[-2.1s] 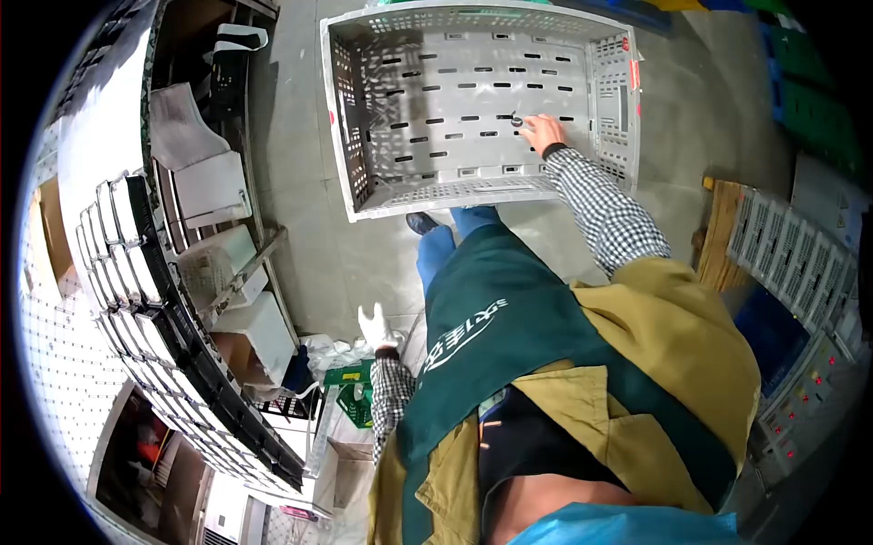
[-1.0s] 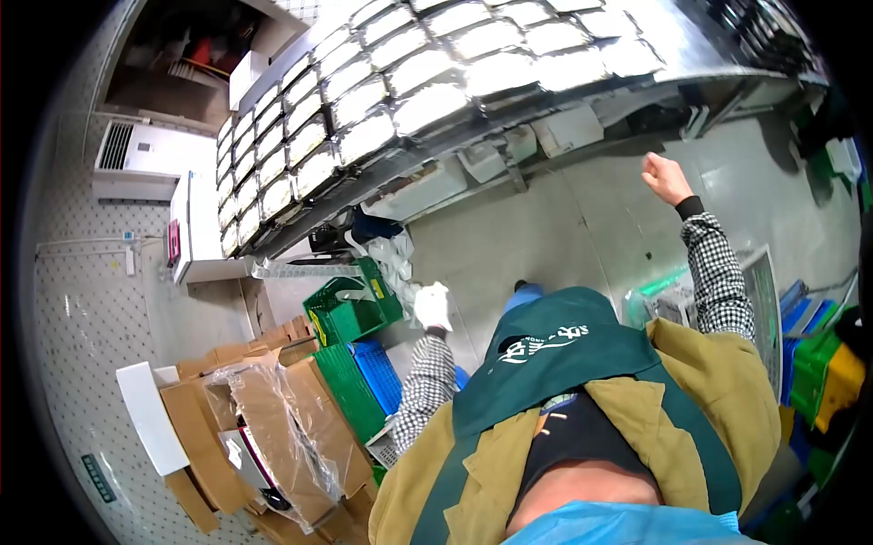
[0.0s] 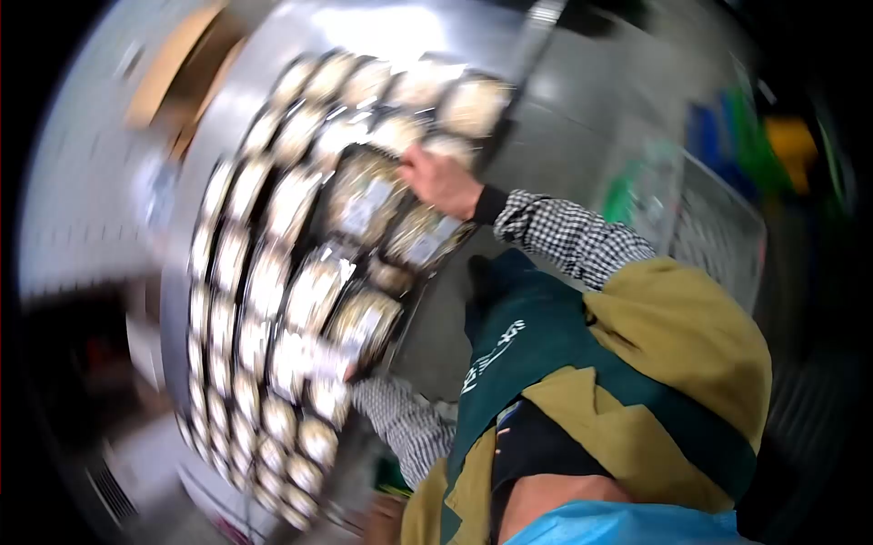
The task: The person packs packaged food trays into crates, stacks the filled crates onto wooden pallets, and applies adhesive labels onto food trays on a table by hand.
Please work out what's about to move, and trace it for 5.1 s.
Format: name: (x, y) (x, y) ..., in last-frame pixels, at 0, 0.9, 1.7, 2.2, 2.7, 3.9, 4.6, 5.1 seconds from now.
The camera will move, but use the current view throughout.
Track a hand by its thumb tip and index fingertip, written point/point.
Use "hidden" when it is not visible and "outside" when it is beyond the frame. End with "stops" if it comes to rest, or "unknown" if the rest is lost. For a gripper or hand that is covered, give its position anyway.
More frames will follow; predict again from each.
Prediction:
pair of black bean sprout trays: (396, 211) (737, 229) (741, 224) hidden hidden hidden hidden hidden
pair of black bean sprout trays: (341, 307) (696, 211) (691, 202) (691, 202) (691, 202) (691, 202) hidden hidden
pair of black bean sprout trays: hidden hidden hidden (260, 211) (264, 200) (741, 233) (723, 223) (723, 223)
pair of black bean sprout trays: hidden hidden hidden (307, 367) (312, 369) (718, 184) (686, 195) (686, 195)
left hand: (313, 334)/(309, 345) (714, 179)/(709, 178) (573, 262)/(559, 240) (293, 392)/(294, 397) (281, 389)/(290, 395) (745, 186)/(745, 180) (672, 253)/(674, 235) (247, 358)/(241, 363)
right hand: (410, 173)/(417, 169) (726, 254)/(719, 258) (701, 195)/(696, 199) (308, 160)/(310, 147) (258, 166)/(266, 157) (734, 253)/(734, 247) (710, 217)/(709, 221) (362, 181)/(363, 175)

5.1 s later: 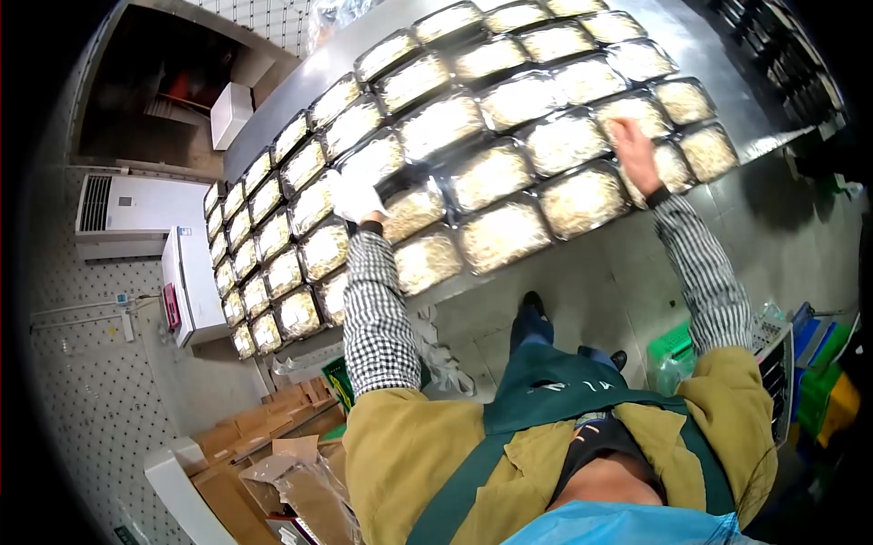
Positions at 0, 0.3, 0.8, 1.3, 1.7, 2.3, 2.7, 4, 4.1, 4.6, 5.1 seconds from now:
pair of black bean sprout trays: (505, 79) (423, 104) (580, 136) (756, 446) (760, 431) hidden hidden hidden hidden hidden hidden
pair of black bean sprout trays: (430, 105) (364, 144) (375, 146) (409, 158) (445, 155) (340, 242) (298, 339) (485, 526) outside outside outside
pair of black bean sprout trays: hidden hidden hidden hidden hidden hidden (434, 25) (376, 81) (339, 157) (460, 513) (449, 508)
left hand: (355, 175)/(342, 175) (328, 151)/(317, 158) (343, 149)/(326, 147) (399, 126)/(377, 120) (423, 119)/(401, 115) (275, 260)/(272, 260) (278, 398)/(280, 402) (498, 537)/(505, 538) outside outside (483, 543)/(476, 544)
right hand: (619, 127)/(618, 123) (443, 71)/(459, 71) (628, 133)/(639, 134) (772, 439)/(772, 443) (776, 424)/(773, 429) (716, 189)/(717, 179) (448, 46)/(439, 31) (352, 53)/(366, 31) (322, 117)/(322, 95) (433, 507)/(432, 499) (456, 501)/(458, 497)

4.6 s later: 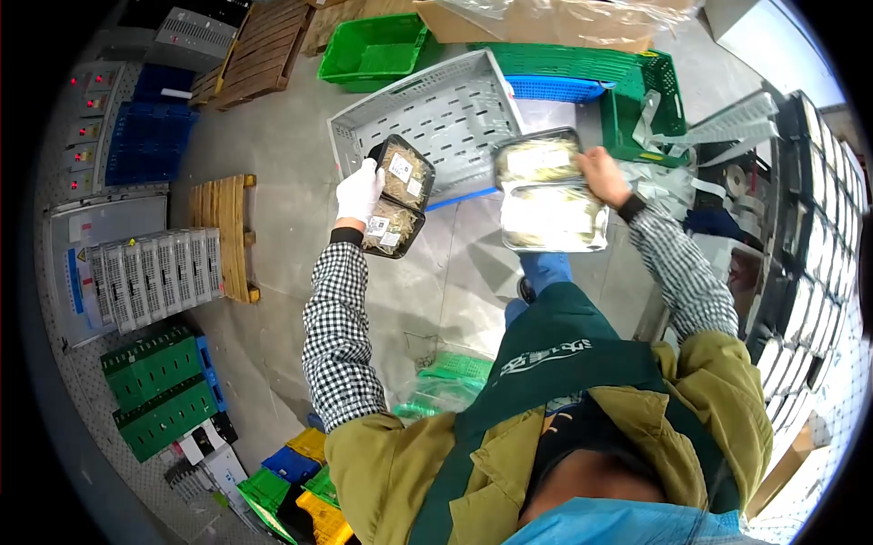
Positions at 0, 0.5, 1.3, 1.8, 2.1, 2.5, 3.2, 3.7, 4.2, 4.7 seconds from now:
pair of black bean sprout trays: (396, 195) (386, 105) (444, 120) (444, 120) (444, 120) (444, 120) hidden hidden hidden hidden
pair of black bean sprout trays: (548, 191) (465, 101) (465, 101) (465, 101) (465, 101) (465, 101) hidden hidden hidden hidden
pair of black bean sprout trays: hidden hidden (835, 264) (824, 261) (821, 258) (748, 153) (387, 131) (361, 146) stops
pair of black bean sprout trays: hidden hidden (820, 322) (798, 313) (794, 320) (791, 247) (466, 101) (415, 112) stops
left hand: (383, 171)/(374, 169) (386, 130)/(384, 117) (674, 174)/(682, 156) (833, 237)/(830, 228) (837, 238)/(833, 232) (776, 140)/(774, 128) (388, 137)/(384, 134) (415, 152)/(414, 151) (637, 206)/(632, 202) (674, 208)/(674, 203)
right hand: (583, 159)/(589, 161) (476, 120)/(479, 124) (807, 330)/(805, 330) (802, 343)/(796, 348) (805, 355)/(799, 356) (822, 252)/(826, 250) (457, 112)/(447, 108) (575, 128)/(571, 117) (828, 355)/(822, 364) (854, 339)/(854, 344)

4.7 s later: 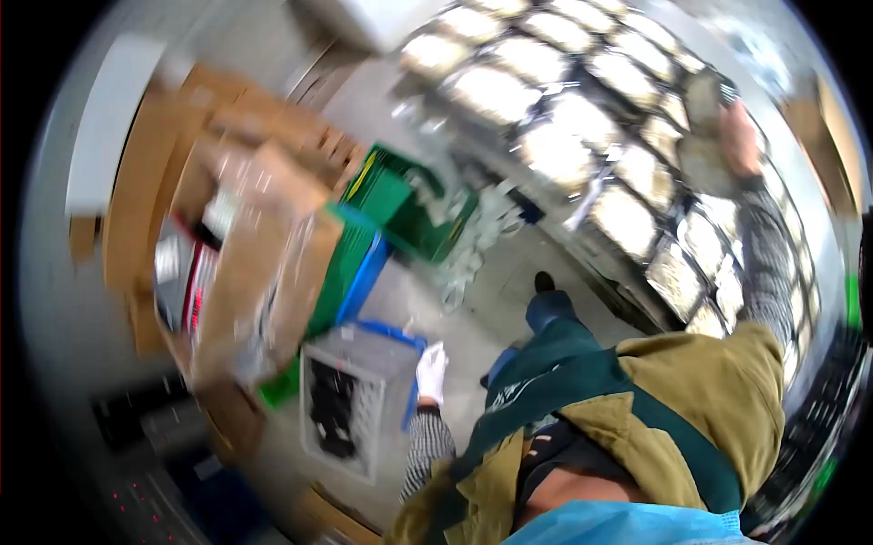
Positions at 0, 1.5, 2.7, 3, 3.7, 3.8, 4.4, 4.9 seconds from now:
gray perforated plastic crate: (346, 406) (335, 418) (340, 487) (338, 544) outside outside outside outside
pair of black bean sprout trays: (709, 134) (429, 353) (429, 353) (429, 353) (429, 353) (429, 353) hidden hidden
left hand: (442, 354)/(442, 346) (333, 455)/(339, 455) (365, 534)/(372, 533) outside outside outside outside outside
right hand: (721, 111)/(727, 111) (322, 389)/(318, 382) (283, 452)/(284, 448) (276, 516)/(280, 512) outside outside outside outside

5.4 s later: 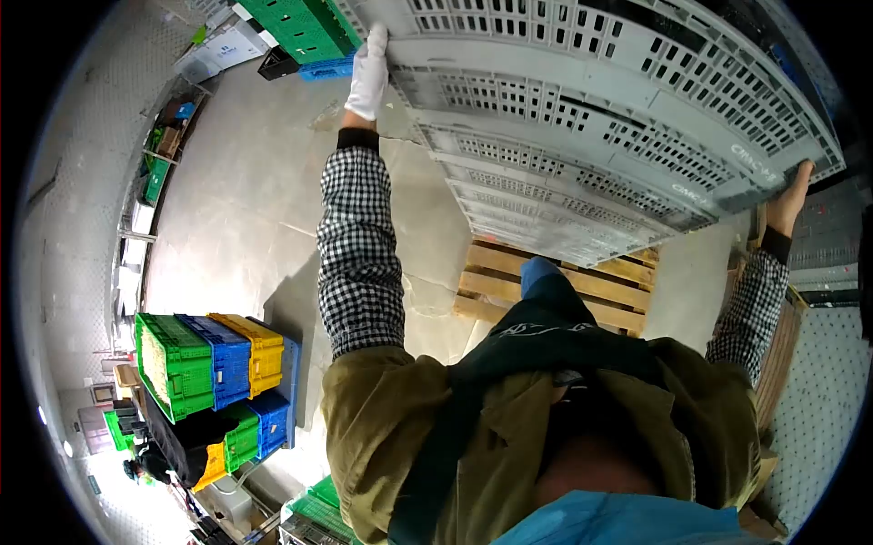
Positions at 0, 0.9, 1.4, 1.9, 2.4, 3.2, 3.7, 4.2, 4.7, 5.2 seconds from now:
gray perforated plastic crate: (296, 536) (296, 536) (296, 536) (296, 536) (296, 536) (348, 535) (330, 479) (357, 409) (418, 346) (434, 327)
gray perforated plastic crate: (614, 54) (264, 219) stops
left hand: (375, 28)/(396, 33) (426, 329)/(429, 319) (547, 518)/(552, 509) outside outside outside (333, 523)/(333, 523) (341, 439)/(342, 436) (394, 371)/(396, 370) (418, 362)/(418, 358)
right hand: (805, 162)/(792, 144) (782, 151)/(779, 144) (707, 172)/(709, 164) (436, 431)/(439, 429) (355, 528)/(359, 516) (352, 537)/(354, 531) (354, 503)/(360, 500) (398, 452)/(406, 445) (463, 383)/(468, 375) (483, 357)/(490, 349)

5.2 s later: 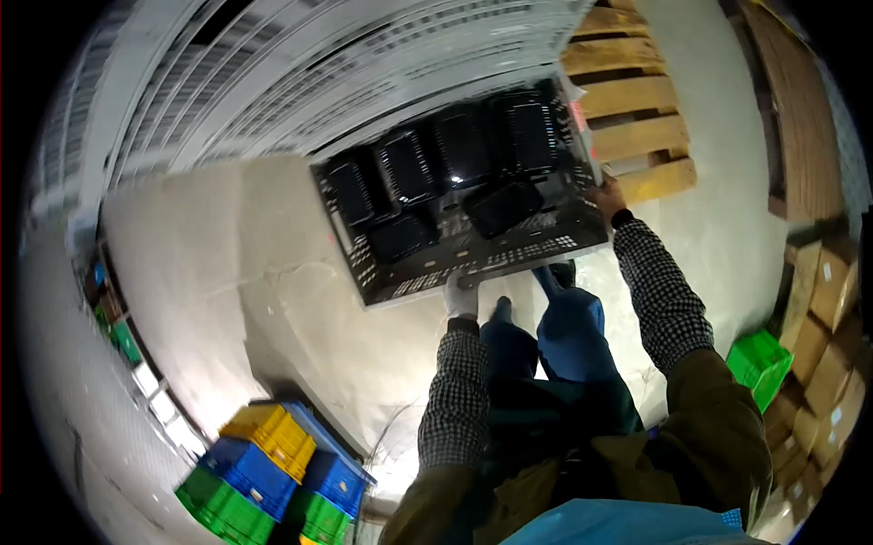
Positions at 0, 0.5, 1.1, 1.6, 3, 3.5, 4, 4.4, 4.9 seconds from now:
gray perforated plastic crate: (457, 191) (482, 188) (523, 191) (523, 191) (523, 191) (523, 191) hidden hidden hidden
left hand: (471, 276)/(466, 269) (454, 269)/(461, 268) (498, 432)/(496, 422) (631, 439)/(616, 430) unknown
right hand: (587, 188)/(587, 167) (584, 186)/(592, 168) (625, 442)/(627, 442) (756, 355)/(748, 353) unknown

